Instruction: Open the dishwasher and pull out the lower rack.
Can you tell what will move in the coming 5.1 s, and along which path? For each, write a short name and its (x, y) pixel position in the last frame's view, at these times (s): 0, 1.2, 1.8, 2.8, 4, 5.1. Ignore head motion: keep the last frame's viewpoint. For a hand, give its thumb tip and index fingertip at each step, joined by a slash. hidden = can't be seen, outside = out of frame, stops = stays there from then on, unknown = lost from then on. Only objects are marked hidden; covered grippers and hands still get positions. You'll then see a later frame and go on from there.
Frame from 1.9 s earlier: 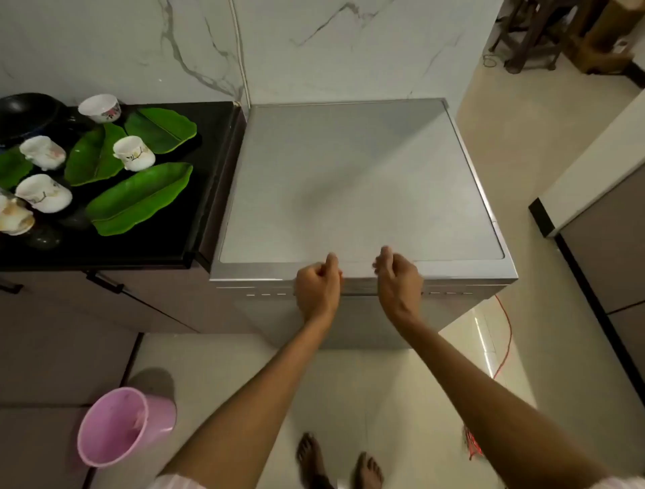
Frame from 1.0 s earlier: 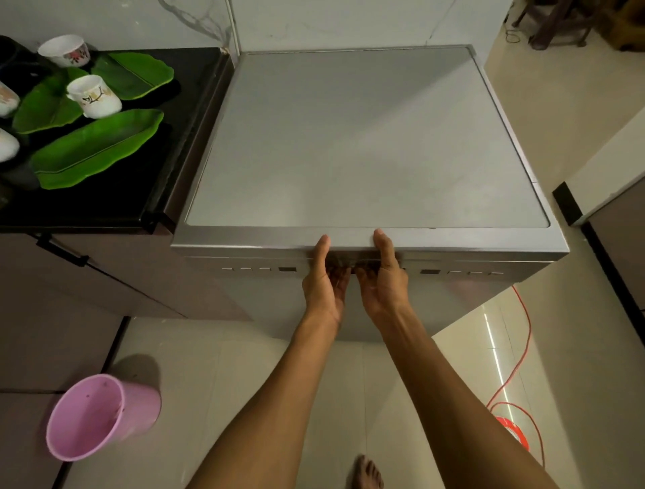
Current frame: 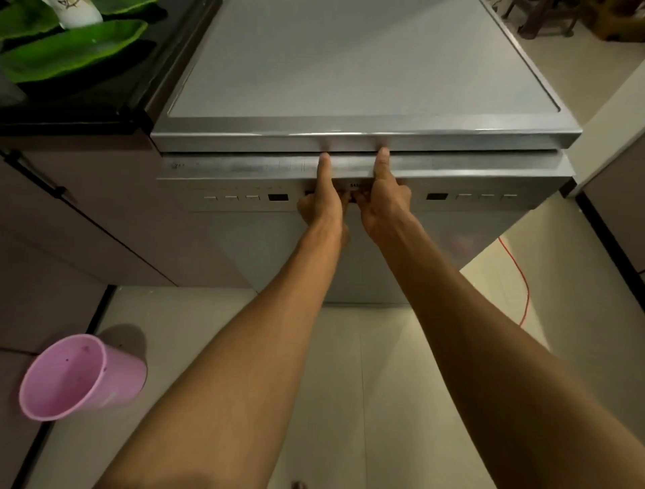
silver dishwasher door: (358, 237) (353, 391) (355, 383) (344, 371) (346, 385) (346, 385)
left hand: (331, 165)/(335, 182) outside (325, 459)/(313, 431) outside/(315, 479) (338, 450)/(327, 424) (328, 308)/(320, 289)
right hand: (377, 161)/(373, 183) outside (349, 480)/(349, 457) outside (355, 446)/(364, 422) (338, 299)/(350, 281)

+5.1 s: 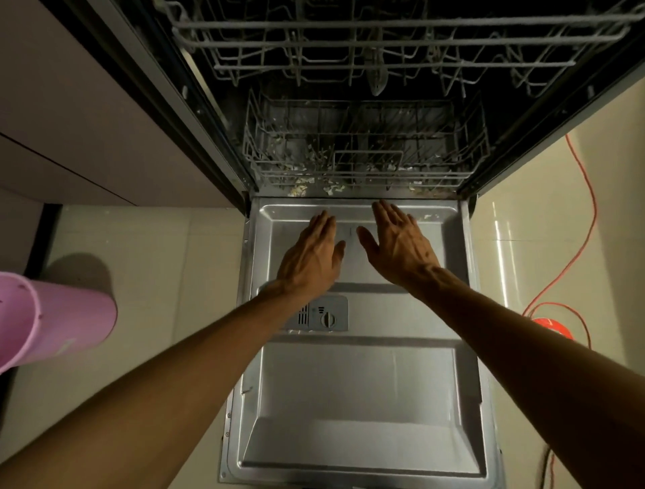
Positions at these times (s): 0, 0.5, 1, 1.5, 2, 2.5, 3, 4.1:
grey wire lower dish rack: (365, 143) (365, 143) (365, 145) (364, 150) (366, 166) (368, 186) (364, 206) (366, 271)
left hand: (343, 240)/(329, 209) (360, 169)/(350, 140) (354, 178)/(345, 146) (354, 212)/(344, 173) (349, 234)/(346, 205) (346, 273)/(346, 279) (347, 320)/(348, 327) (347, 459)/(347, 476)
right hand: (360, 227)/(378, 198) (366, 171)/(380, 142) (368, 166)/(375, 146) (369, 196)/(374, 184) (372, 223)/(375, 222) (373, 282)/(377, 264) (375, 335)/(376, 319) (377, 467)/(378, 430)

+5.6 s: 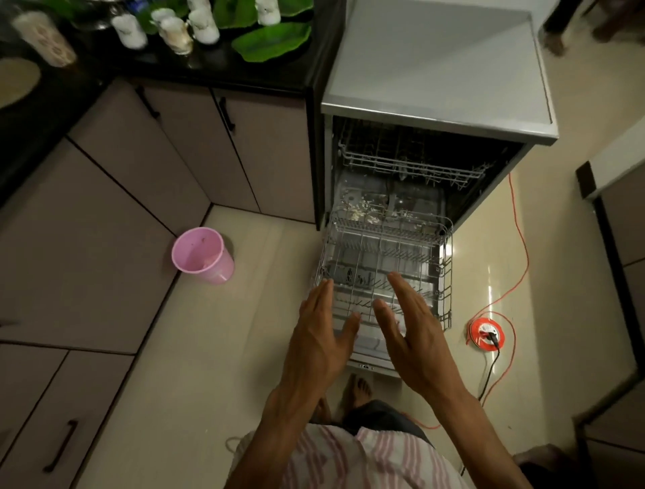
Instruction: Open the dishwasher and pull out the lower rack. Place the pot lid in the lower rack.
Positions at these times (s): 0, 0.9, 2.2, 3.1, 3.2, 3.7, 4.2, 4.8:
left hand: (361, 314)/(328, 273) (243, 261)/(206, 229) (96, 134)/(71, 120) (86, 51)/(70, 44) (93, 43)/(77, 36) (117, 4)/(109, 18) outside (83, 10)/outside
right hand: (379, 306)/(389, 270) (275, 254)/(292, 220) (108, 103)/(139, 95) (89, 24)/(122, 29) (96, 16)/(125, 23) outside outside (108, 19)/(120, 25)

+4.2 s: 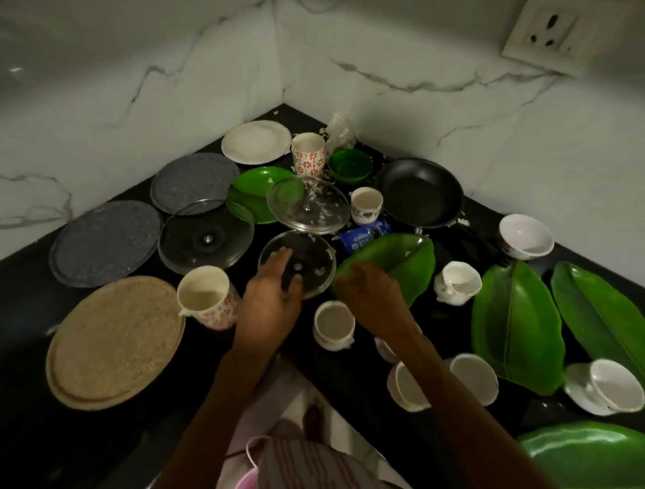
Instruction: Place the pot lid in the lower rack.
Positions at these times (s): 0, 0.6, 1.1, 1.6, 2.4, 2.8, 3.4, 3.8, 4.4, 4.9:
larger glass pot lid with black knob: (308, 205) (307, 205) (306, 206) (297, 155) (412, 323) (447, 423) outside outside outside hidden
smaller glass pot lid with black knob: (298, 264) (293, 265) (286, 268) (335, 250) (518, 392) (576, 487) outside outside hidden hidden
left hand: (298, 276)/(290, 249) (281, 229)/(307, 209) (276, 231)/(305, 215) (298, 179)/(297, 183) (427, 329)/(433, 306) (463, 442)/(473, 413) outside outside outside unknown
right hand: (336, 277)/(345, 269) (308, 268)/(318, 271) (306, 271)/(305, 272) (353, 260)/(353, 267) (516, 423)/(527, 393) outside/(581, 457) outside outside outside unknown

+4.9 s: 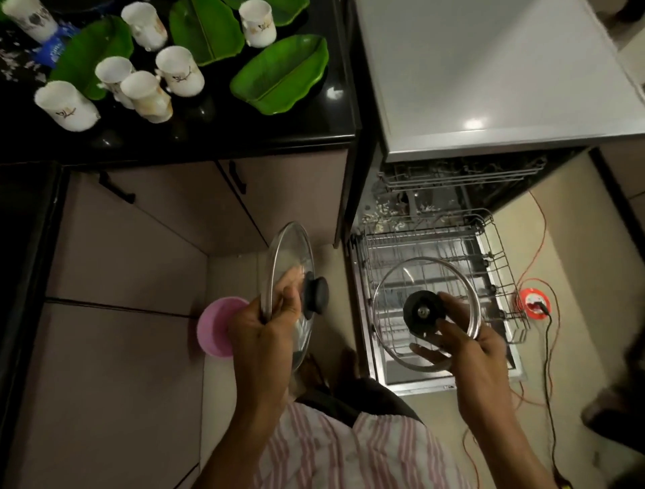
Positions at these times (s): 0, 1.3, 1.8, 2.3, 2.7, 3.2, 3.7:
larger glass pot lid with black knob: (290, 296) (499, 361) (496, 331) (498, 325) stops
smaller glass pot lid with black knob: (425, 314) (563, 397) (544, 373) (553, 332) (537, 320) (522, 315) (524, 312)
left hand: (294, 287)/(306, 276) (497, 354)/(518, 355) (500, 328)/(500, 319) (502, 323)/(497, 315) stops
right hand: (444, 327)/(437, 299) (577, 409)/(573, 395) (552, 377)/(551, 363) (558, 334)/(564, 320) (542, 317)/(544, 305) (525, 312)/(527, 303) (526, 306)/(528, 297)

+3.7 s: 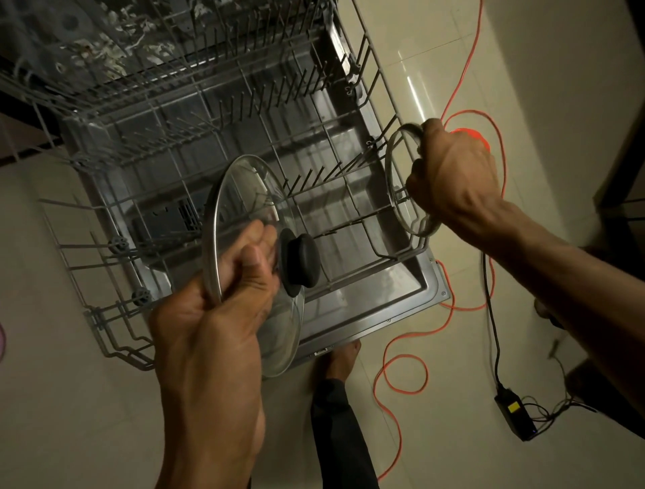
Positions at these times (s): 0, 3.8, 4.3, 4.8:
larger glass pot lid with black knob: (256, 264) (389, 188) (365, 182) (364, 185)
smaller glass pot lid with black knob: (413, 180) hidden hidden (388, 173)
left hand: (257, 256)/(265, 218) (431, 207)/(410, 167) (400, 189)/(394, 169) (400, 166)/(344, 100)

